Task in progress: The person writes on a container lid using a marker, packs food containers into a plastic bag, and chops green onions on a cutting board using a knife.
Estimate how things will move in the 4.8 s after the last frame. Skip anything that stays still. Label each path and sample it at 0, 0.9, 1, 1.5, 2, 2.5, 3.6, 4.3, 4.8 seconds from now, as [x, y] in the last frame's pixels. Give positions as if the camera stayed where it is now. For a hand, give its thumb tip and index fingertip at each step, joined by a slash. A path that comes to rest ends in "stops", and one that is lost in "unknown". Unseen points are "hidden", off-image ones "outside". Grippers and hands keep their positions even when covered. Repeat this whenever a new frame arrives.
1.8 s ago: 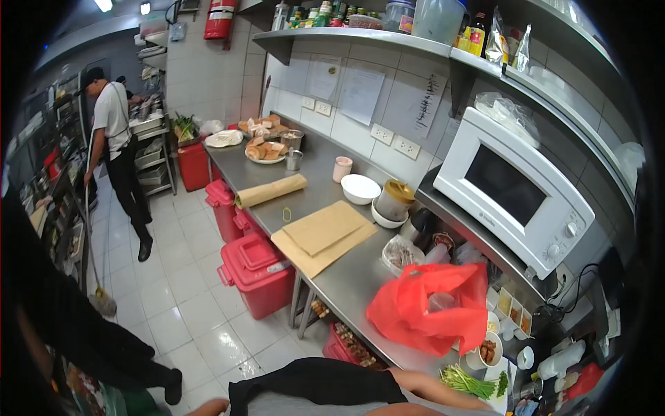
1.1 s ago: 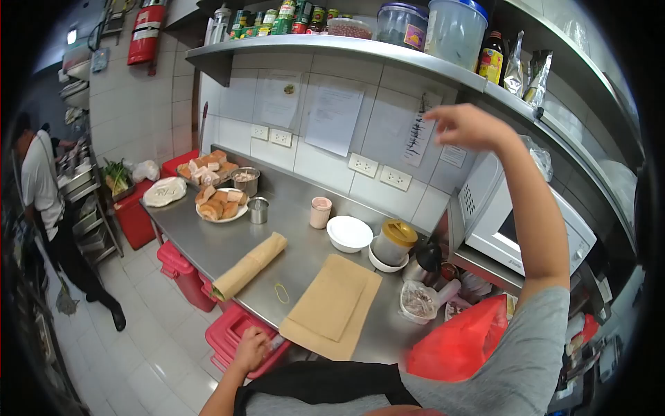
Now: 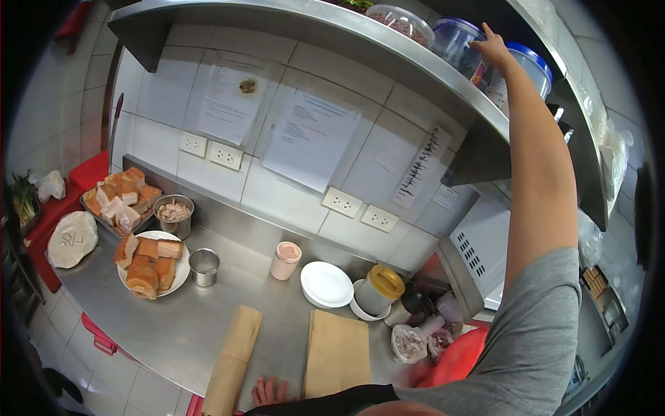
clear plastic tub of dark greens: [457, 52] [473, 330] [464, 359] outside outside outside [495, 398] outside outside
round blue lid: [460, 28] [499, 315] [491, 345] outside outside [517, 415] outside stops

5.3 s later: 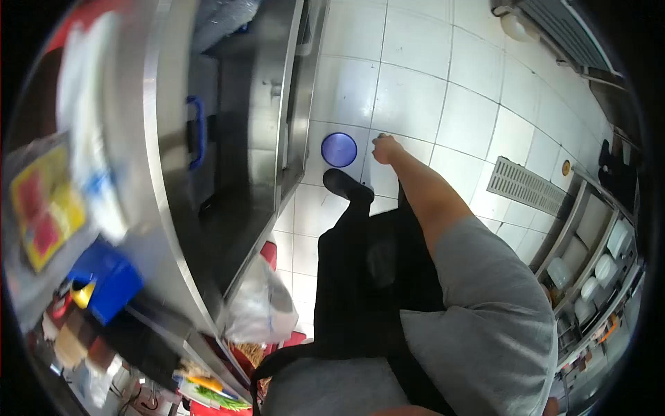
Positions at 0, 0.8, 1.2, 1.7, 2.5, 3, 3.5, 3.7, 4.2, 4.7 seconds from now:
clear plastic tub of dark greens: hidden hidden [326, 347] [341, 389] outside outside outside outside stops
round blue lid: [339, 150] [342, 158] [444, 144] [312, 333] [178, 390] outside [151, 381] [157, 390] outside outside
left hand: [288, 354]/[277, 342] [303, 340]/[290, 333] [332, 373]/[317, 370] [353, 399]/[352, 399] outside outside outside outside outside outside
right hand: [376, 151]/[375, 146] [350, 152]/[349, 150] [447, 152]/[450, 139] [331, 374]/[321, 362] [184, 393]/[169, 390] [162, 413]/[149, 408] [138, 366]/[127, 367] [142, 375]/[133, 379] outside outside

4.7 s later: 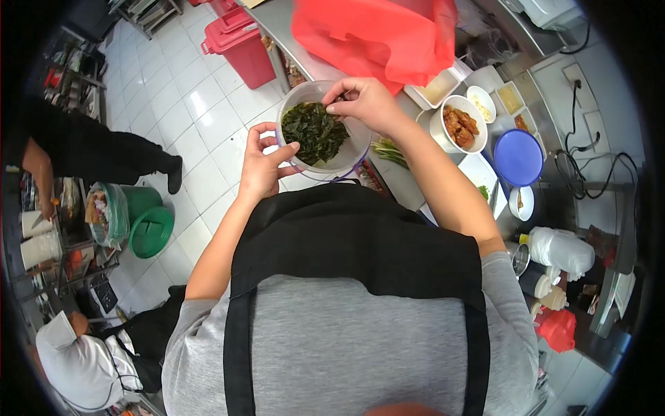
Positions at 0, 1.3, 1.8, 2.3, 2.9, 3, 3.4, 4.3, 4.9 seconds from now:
clear plastic tub of dark greens: [323, 131] [327, 129] [329, 128] [327, 128] [323, 133] [316, 124] [344, 88] [335, 79] [179, 86]
round blue lid: [517, 158] [517, 158] [510, 174] [567, 194] [575, 205] [613, 259] [368, 47] [318, 37] [146, 58]
pinch of dark greens: [340, 100] [468, 127] stops
left hand: [297, 145]/[276, 128] [297, 140]/[280, 124] [298, 138]/[281, 123] [296, 140]/[280, 126] [289, 148]/[272, 132] [282, 140]/[265, 125] [306, 73]/[299, 66] [314, 47]/[307, 50] [137, 66]/[149, 63]
right hand: [332, 110]/[327, 103] [518, 152]/[516, 148] [508, 164]/[507, 162] [541, 169]/[544, 155] [534, 181]/[542, 178] [548, 172]/[556, 169] [401, 88]/[387, 69] [320, 73]/[334, 28] [233, 60]/[222, 68]

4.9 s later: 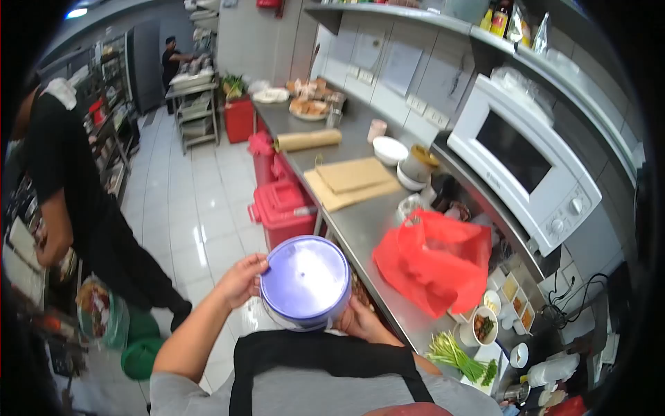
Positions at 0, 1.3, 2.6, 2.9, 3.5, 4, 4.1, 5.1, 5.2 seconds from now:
clear plastic tub of dark greens: [304, 302] outside hidden hidden hidden hidden hidden hidden hidden
left hand: [265, 259]/[274, 260] outside [428, 107]/[424, 78] [439, 248]/[454, 247] [465, 346]/[478, 350] [475, 343]/[481, 350] [468, 344]/[473, 350] [414, 296]/[424, 297] [418, 295]/[427, 296]
right hand: [356, 293]/[334, 290] [372, 156]/[379, 153] [362, 361]/[368, 361] [389, 368]/[395, 366] [471, 402]/[472, 406] [571, 383]/[576, 379] [586, 367]/[591, 362] unknown

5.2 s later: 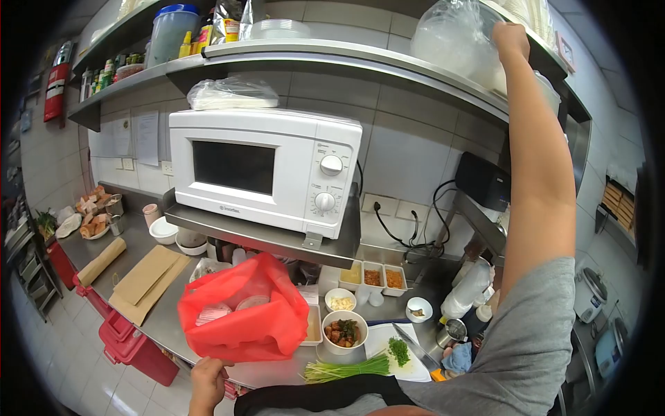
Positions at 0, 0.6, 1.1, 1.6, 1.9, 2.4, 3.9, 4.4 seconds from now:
clear round bowl lid: hidden [460, 226] [347, 327] [350, 328] stops
left hand: [222, 371]/[230, 368] [270, 363]/[280, 359] [354, 334]/[339, 306] [359, 347]/[345, 309] [361, 349]/[348, 310] [352, 354]/[369, 323] [502, 394]/[502, 395] [503, 353]/[506, 358]
right hand: [499, 23]/[506, 28] [486, 205]/[488, 190] [351, 309]/[351, 309] [357, 308]/[355, 312] [358, 309]/[357, 310] [405, 347]/[402, 346] [514, 347]/[514, 345] [520, 350]/[525, 340]

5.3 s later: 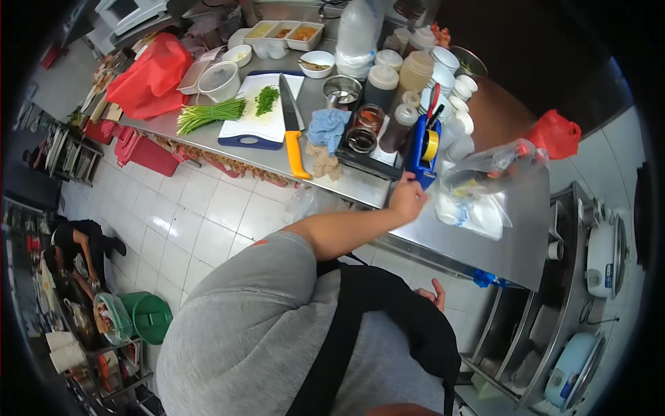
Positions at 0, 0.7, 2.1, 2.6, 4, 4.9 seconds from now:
white paper bowl of chicken: [220, 82] [220, 82] [205, 65] [208, 115] [197, 123] [197, 123]
clear round bowl lid: [217, 77] [217, 77] [204, 63] [207, 113] [197, 121] [197, 121]
black marker: hidden hidden hidden hidden [386, 66] [186, 106]
left hand: [427, 196]/[419, 197] [174, 89]/[159, 93] [185, 70]/[185, 68] [182, 108]/[202, 110] [184, 136]/[181, 117] [197, 152]/[190, 148]
right hand: [420, 289]/[433, 281] [251, 72]/[255, 60] [213, 51]/[220, 48] [209, 100]/[225, 86] [423, 48]/[410, 42] [177, 104]/[183, 107]

